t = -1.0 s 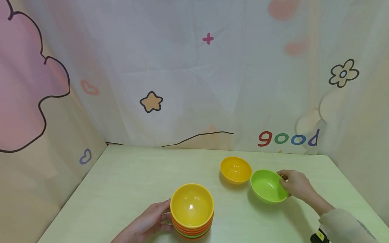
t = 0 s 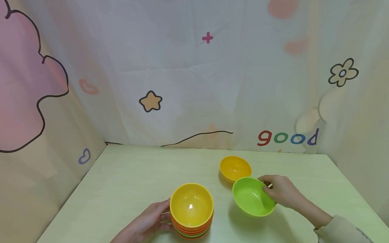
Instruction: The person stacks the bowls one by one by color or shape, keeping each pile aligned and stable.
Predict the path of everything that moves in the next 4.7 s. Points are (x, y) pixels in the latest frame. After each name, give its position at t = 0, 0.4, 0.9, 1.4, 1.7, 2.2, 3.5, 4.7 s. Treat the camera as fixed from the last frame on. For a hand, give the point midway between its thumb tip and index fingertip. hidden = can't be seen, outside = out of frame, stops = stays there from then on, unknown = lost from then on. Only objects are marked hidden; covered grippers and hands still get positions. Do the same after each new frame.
green plastic bowl: (254, 197) (247, 194) (240, 184) (231, 185) (220, 187) (205, 192) (193, 202) (192, 202)
right hand: (256, 181) (249, 177) (243, 167) (233, 166) (225, 168) (211, 171) (200, 178) (199, 179)

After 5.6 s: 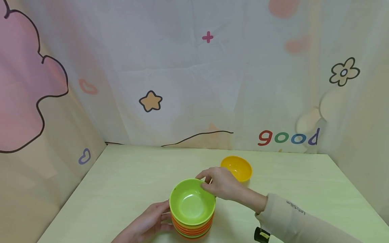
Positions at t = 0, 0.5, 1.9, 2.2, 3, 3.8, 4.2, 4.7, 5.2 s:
right hand: (200, 179) (200, 179) (214, 166) (221, 162) (237, 156) (243, 157) (243, 160) stops

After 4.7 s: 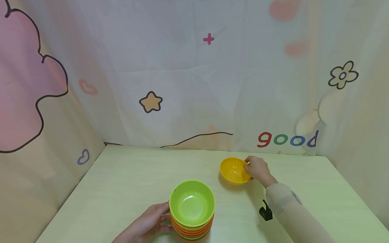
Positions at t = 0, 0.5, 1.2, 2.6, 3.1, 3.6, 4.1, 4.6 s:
yellow plastic bowl: (236, 171) (235, 171) (235, 171) (235, 173) (233, 174) (230, 174) (227, 175) (226, 170)
right hand: (242, 162) (243, 163) (242, 164) (241, 163) (238, 163) (234, 163) (231, 163) (228, 158)

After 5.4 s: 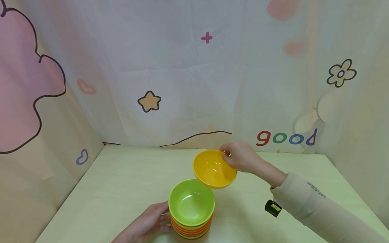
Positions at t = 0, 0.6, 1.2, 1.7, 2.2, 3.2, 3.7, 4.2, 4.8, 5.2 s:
yellow plastic bowl: (215, 169) (207, 173) (197, 184) (194, 192) (192, 195) (192, 199) stops
right hand: (220, 155) (212, 157) (203, 164) (199, 170) (198, 173) (197, 174) stops

